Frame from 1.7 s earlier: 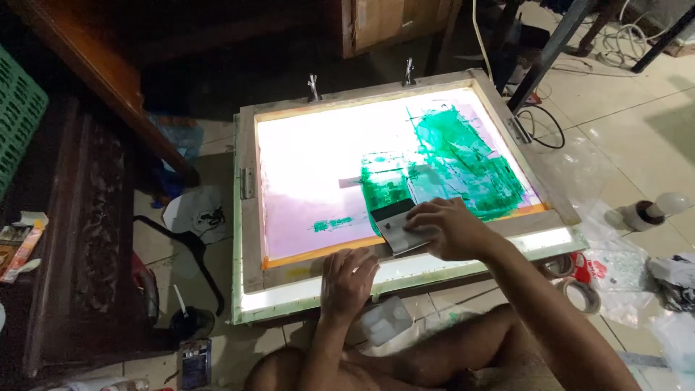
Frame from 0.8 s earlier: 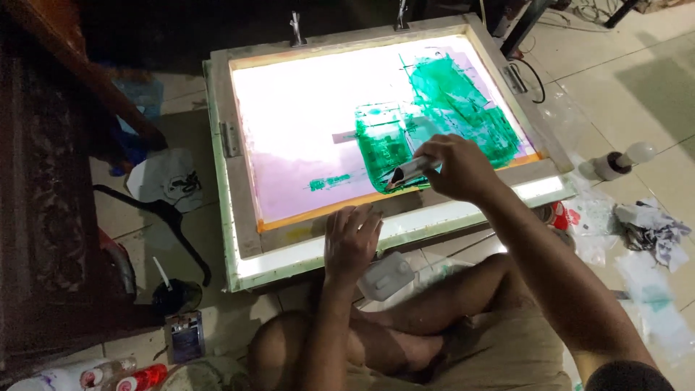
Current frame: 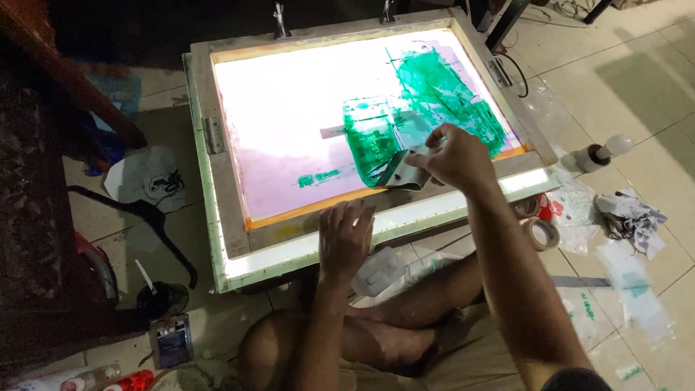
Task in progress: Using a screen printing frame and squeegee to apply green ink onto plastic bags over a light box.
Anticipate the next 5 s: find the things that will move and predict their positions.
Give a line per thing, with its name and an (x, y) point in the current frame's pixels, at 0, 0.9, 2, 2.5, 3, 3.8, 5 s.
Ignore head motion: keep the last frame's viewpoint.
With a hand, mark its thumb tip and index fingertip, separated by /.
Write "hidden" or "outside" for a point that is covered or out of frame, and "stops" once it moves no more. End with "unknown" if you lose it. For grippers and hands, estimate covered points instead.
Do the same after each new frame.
squeegee with metal handle: (405, 171) (404, 175) (369, 126) (383, 154) (395, 166) (455, 147) (438, 145)
wooden screen printing frame: (361, 124) (361, 124) (361, 124) (361, 124) (361, 124) (361, 124) (382, 113)
left hand: (371, 216)/(371, 210) (391, 217)/(391, 212) (387, 216)/(386, 207) (386, 218)/(388, 208) (387, 224)/(391, 210) (388, 225)/(390, 208) (430, 188)/(418, 201)
right hand: (414, 159)/(429, 144) (417, 169)/(407, 171) (385, 119)/(387, 129) (401, 150)/(399, 155) (415, 158)/(405, 162) (457, 146)/(499, 126) (453, 179)/(445, 151)

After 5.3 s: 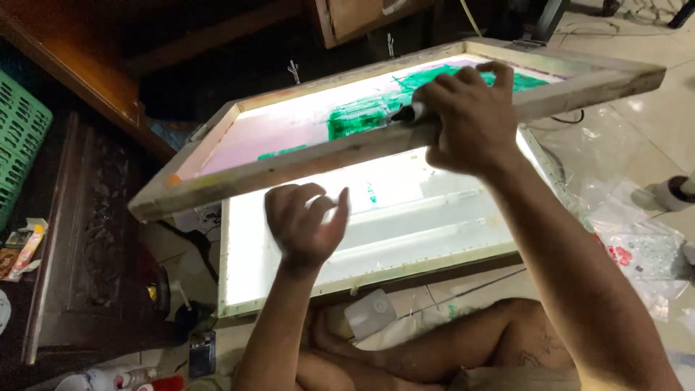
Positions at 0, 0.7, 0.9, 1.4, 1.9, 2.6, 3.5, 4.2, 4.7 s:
squeegee with metal handle: (410, 113) (422, 102) (421, 94) (432, 32) (434, 33) (433, 46) (417, 110) (411, 108) (395, 107)
wooden screen printing frame: (375, 114) (372, 113) (368, 108) (347, 79) (365, 73) (360, 81) (390, 98) (397, 91) (393, 85)
clear plastic bag with green print: (372, 195) (372, 195) (372, 195) (374, 194) (372, 192) (429, 211) (618, 330) outside outside
left hand: (344, 185)/(329, 210) (406, 132)/(427, 66) (404, 125)/(428, 61) (405, 84)/(407, 18) (405, 84)/(421, 15) (399, 97)/(412, 36) (391, 149)/(393, 105) (389, 145)/(390, 107) (381, 145)/(382, 116)
right hand: (437, 135)/(417, 105) (435, 123)/(428, 62) (448, 112)/(430, 61) (413, 187)/(425, 185) (406, 183)/(410, 184) (478, 219)/(476, 222) (683, 384)/(673, 382) outside (600, 376)/(600, 363)

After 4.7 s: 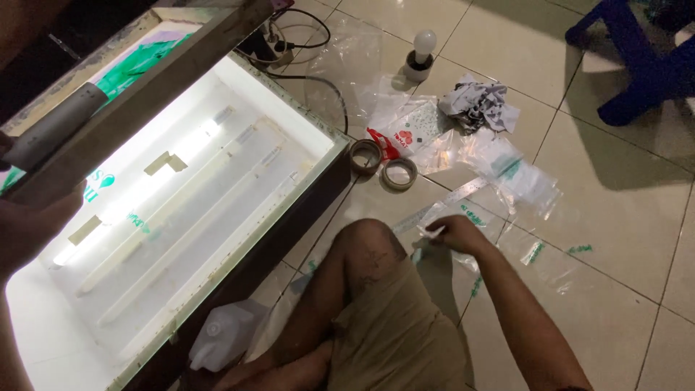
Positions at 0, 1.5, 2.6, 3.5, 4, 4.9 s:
squeegee with metal handle: (54, 127) (63, 131) (194, 190) (210, 189) (206, 195) (198, 203)
wooden screen printing frame: (81, 92) (83, 115) (118, 174) (124, 190) stops
left hand: (77, 177)/(47, 146) (78, 192)/(8, 152) (198, 202)/(200, 200) (226, 202)/(223, 196) (222, 235)/(219, 207) (213, 240)/(203, 216)
right hand: (431, 238)/(429, 228) (498, 107)/(510, 93) (312, 297)/(298, 283) (344, 290)/(328, 274) (379, 248)/(372, 232) (430, 260)/(427, 255)

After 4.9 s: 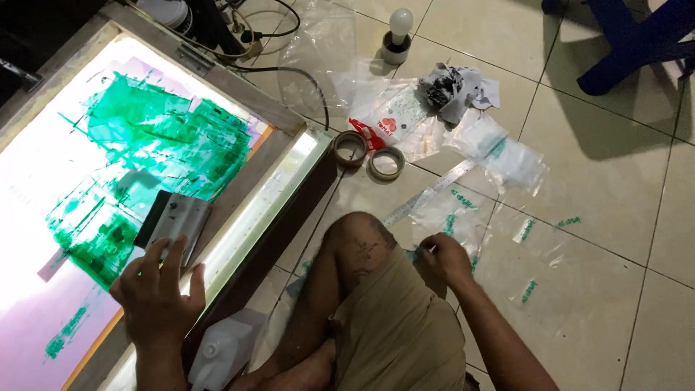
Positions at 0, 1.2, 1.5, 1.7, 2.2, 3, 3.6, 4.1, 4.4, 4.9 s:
green-stained rag: hidden (406, 227) (414, 223) (404, 218) (390, 275) (357, 231) (339, 257) (250, 361) (259, 344) (295, 356)
left hand: (196, 263)/(181, 239) (247, 342)/(224, 343) (272, 363)/(271, 361) (268, 363)/(273, 361) (369, 299)/(334, 249) (344, 247)/(337, 235) (322, 306)/(321, 274) outside outside/(235, 388) (212, 272)/(159, 244)
right hand: (425, 252)/(422, 247) (401, 223)/(402, 222) (401, 237)/(395, 236) (420, 218)/(419, 209) (410, 277)/(416, 266) (382, 231)/(386, 220) (345, 272)/(345, 265) (270, 327)/(250, 352) (260, 335)/(257, 322) (295, 379)/(267, 364)

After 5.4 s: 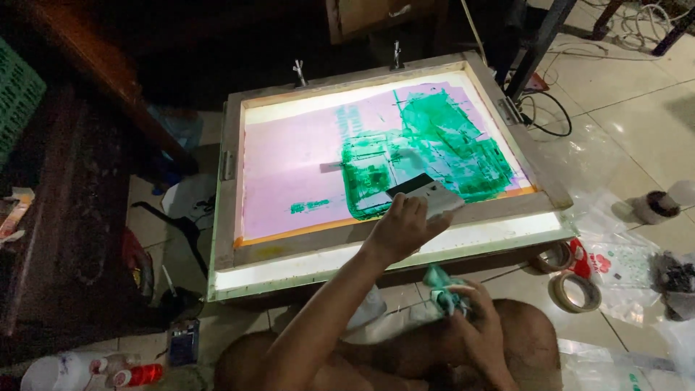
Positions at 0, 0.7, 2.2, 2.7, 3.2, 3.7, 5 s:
squeegee with metal handle: (427, 198) (459, 101) (457, 106) (459, 107) (459, 112) stops
wooden screen printing frame: (375, 159) (371, 111) (364, 115) (367, 115) stops
green-stained rag: (446, 291) (372, 190) (375, 198) (385, 182) (370, 207) (387, 198) hidden
left hand: (423, 215)/(450, 209) (418, 146)/(457, 86) (423, 146)/(459, 83) (422, 151)/(460, 87) (423, 152)/(460, 89) (422, 153)/(462, 92) (418, 154)/(456, 94)
right hand: (450, 308)/(446, 290) (368, 210)/(361, 195) (366, 217)/(361, 211) (373, 197)/(371, 196) (364, 219)/(356, 212) (396, 226)/(391, 219) (353, 215)/(352, 210)

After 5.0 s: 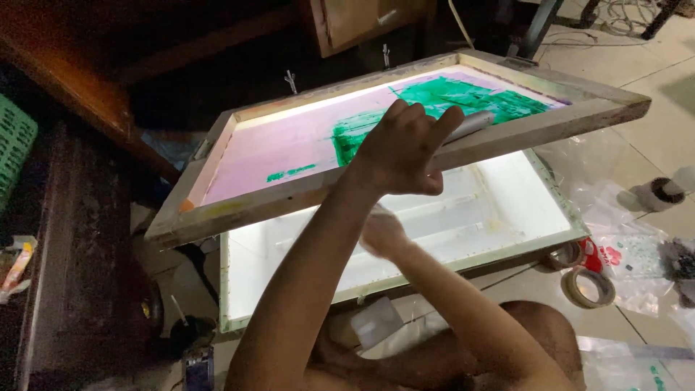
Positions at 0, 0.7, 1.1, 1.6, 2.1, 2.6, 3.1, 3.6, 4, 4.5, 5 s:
squeegee with metal handle: (465, 127) (469, 122) (467, 103) (461, 66) (453, 27) (451, 19) (448, 26) (454, 45) (459, 53) (461, 60) (459, 66)
wooden screen printing frame: (375, 133) (367, 132) (370, 125) (368, 101) (368, 70) (365, 71) (360, 75) (365, 91) (373, 97) (376, 98) (375, 102)
green-stained rag: hidden (446, 198) (423, 184) (340, 230) (427, 198) (344, 182) (323, 254) (478, 179) (429, 185) (373, 193) (336, 244)
left hand: (428, 169)/(465, 108) (436, 170)/(462, 116) (432, 149)/(458, 84) (431, 126)/(444, 58) (429, 87)/(442, 20) (423, 84)/(436, 15) (425, 85)/(440, 12) (427, 101)/(439, 34) (430, 111)/(443, 47) (432, 113)/(445, 58) (431, 116)/(444, 59)
right hand: (360, 227)/(359, 221) (440, 210)/(437, 191) (416, 204)/(414, 182) (332, 260)/(324, 239) (427, 226)/(418, 205) (344, 205)/(338, 191) (338, 266)/(313, 250) (464, 200)/(463, 180) (309, 290)/(297, 263) (375, 216)/(366, 200) (339, 261)/(328, 249)

